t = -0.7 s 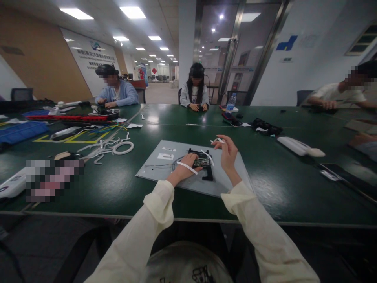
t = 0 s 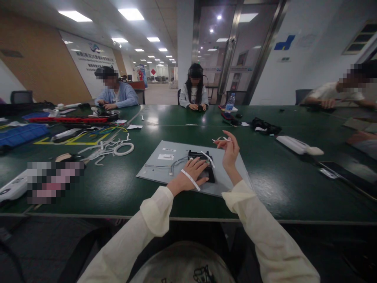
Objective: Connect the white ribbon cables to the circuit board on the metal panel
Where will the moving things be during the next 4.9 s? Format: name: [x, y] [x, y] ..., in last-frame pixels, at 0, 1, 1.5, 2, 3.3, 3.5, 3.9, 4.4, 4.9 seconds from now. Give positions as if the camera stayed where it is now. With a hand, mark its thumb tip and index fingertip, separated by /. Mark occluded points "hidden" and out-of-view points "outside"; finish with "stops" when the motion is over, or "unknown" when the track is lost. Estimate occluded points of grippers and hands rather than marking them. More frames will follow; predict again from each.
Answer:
gray metal panel: [191, 170] [200, 174] [199, 172] [192, 169] [181, 165] stops
circuit board in black frame with cables: [201, 165] [200, 170] [199, 170] [195, 168] [184, 163] stops
white tape strip: [191, 179] [195, 182] [194, 181] [190, 179] [179, 173] [179, 173] [178, 160] [183, 152] [183, 152]
white tape strip: [221, 139] [239, 161] [243, 162] hidden [203, 149] [201, 149] [199, 150] [198, 156] [200, 160]
left hand: [208, 180]/[209, 166] [213, 186]/[209, 166] [212, 186]/[210, 167] [207, 182]/[205, 165] [194, 176]/[193, 161] [194, 176]/[193, 161] [191, 158]/[190, 148] [189, 153]/[190, 151] [190, 153]/[190, 150]
right hand: [230, 139]/[225, 132] [245, 157]/[237, 159] [248, 161]/[244, 167] unknown

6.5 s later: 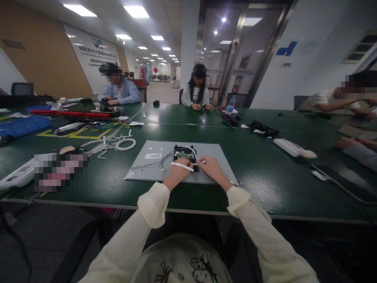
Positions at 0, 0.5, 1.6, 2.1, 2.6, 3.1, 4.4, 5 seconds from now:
white tape strip: [183, 166] [182, 166] [178, 167] [181, 158] [178, 146] [174, 151] [164, 150] [165, 150]
left hand: [191, 164]/[188, 168] [191, 163]/[187, 167] [184, 165]/[183, 167] [185, 166]/[184, 167] [184, 161]/[184, 162] [168, 144]/[171, 145] [166, 147]/[166, 146] [168, 150]/[169, 149]
right hand: [197, 162]/[199, 164] [198, 161]/[199, 163] [190, 165]/[187, 162] [189, 161]/[189, 156] [186, 146]/[185, 145] [176, 153]/[176, 152] [173, 161]/[167, 152] [167, 160]/[166, 160]

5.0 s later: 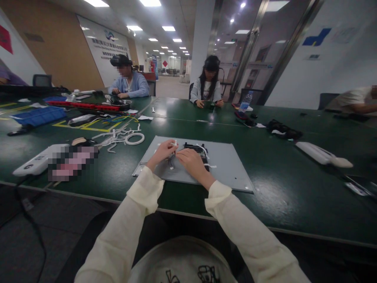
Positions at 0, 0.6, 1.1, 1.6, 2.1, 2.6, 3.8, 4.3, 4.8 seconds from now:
gray metal panel: [193, 161] [193, 161] [193, 161] [193, 161] [193, 161] [193, 162] [275, 158] [281, 161] [290, 163]
circuit board in black frame with cables: [197, 155] [197, 155] [197, 155] [197, 155] [197, 155] [197, 155] [274, 153] [278, 154] [282, 156]
white tape strip: [176, 148] [176, 152] [175, 153] [175, 154] [176, 154] [249, 137] stops
left hand: [179, 148]/[179, 147] [176, 152]/[177, 150] [176, 153]/[175, 152] [177, 151]/[175, 151] [174, 149]/[174, 149] [167, 143]/[168, 144] [174, 146]/[174, 150] [175, 147]/[175, 149] [176, 149]/[176, 150]
right hand: [178, 158]/[176, 158] [177, 162]/[177, 164] [175, 165]/[175, 166] [175, 167]/[175, 167] [174, 169]/[176, 170] [170, 180]/[165, 166] [238, 142]/[244, 138] [248, 154]/[248, 150] [251, 152]/[253, 149]

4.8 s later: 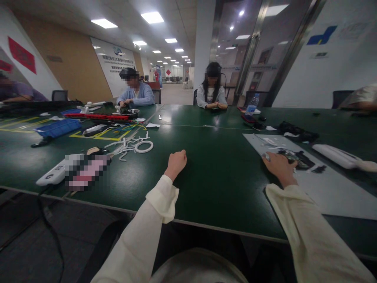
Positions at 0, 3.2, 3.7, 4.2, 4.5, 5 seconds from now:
circuit board in black frame with cables: [300, 160] hidden [225, 148] [210, 159] stops
left hand: [186, 155]/[185, 157] [187, 156]/[188, 158] [185, 147]/[186, 144] [199, 163]/[199, 155] [197, 164]/[197, 156] [196, 164]/[196, 158]

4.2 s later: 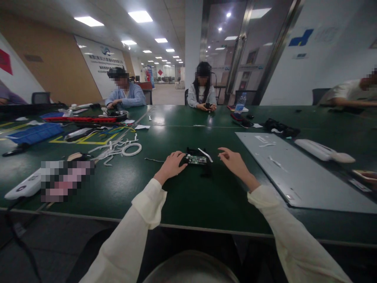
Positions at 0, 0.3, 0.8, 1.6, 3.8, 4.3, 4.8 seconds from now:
white tape strip: [267, 145] [267, 145] [267, 145] [267, 145] hidden [187, 147] [180, 158]
white tape strip: [277, 164] hidden hidden [187, 154] [174, 158] [174, 161] [170, 164]
right hand: [221, 156]/[218, 149] [257, 154]/[261, 149] unknown

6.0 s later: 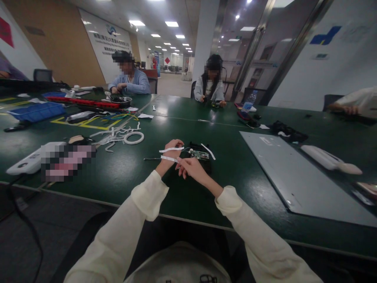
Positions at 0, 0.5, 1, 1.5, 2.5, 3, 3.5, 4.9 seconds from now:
white tape strip: [171, 149] [168, 147] [157, 143] [164, 144] [166, 146] [165, 146] [166, 147] [152, 143]
white tape strip: [170, 159] [169, 158] [175, 148] [182, 145] [184, 149] [183, 148] [182, 150] [166, 143]
left hand: [180, 147]/[183, 146] [179, 145]/[182, 145] [169, 133]/[174, 138] [182, 138]/[185, 141] [185, 141]/[187, 144] [184, 141]/[186, 144] [184, 141]/[186, 145] [162, 132]/[166, 136]
right hand: [179, 158]/[177, 169] [179, 163]/[171, 170] [184, 156]/[175, 157] [185, 155]/[178, 152] [186, 156]/[178, 156] [187, 155]/[178, 156] [181, 159]/[174, 158] [177, 166]/[168, 164]

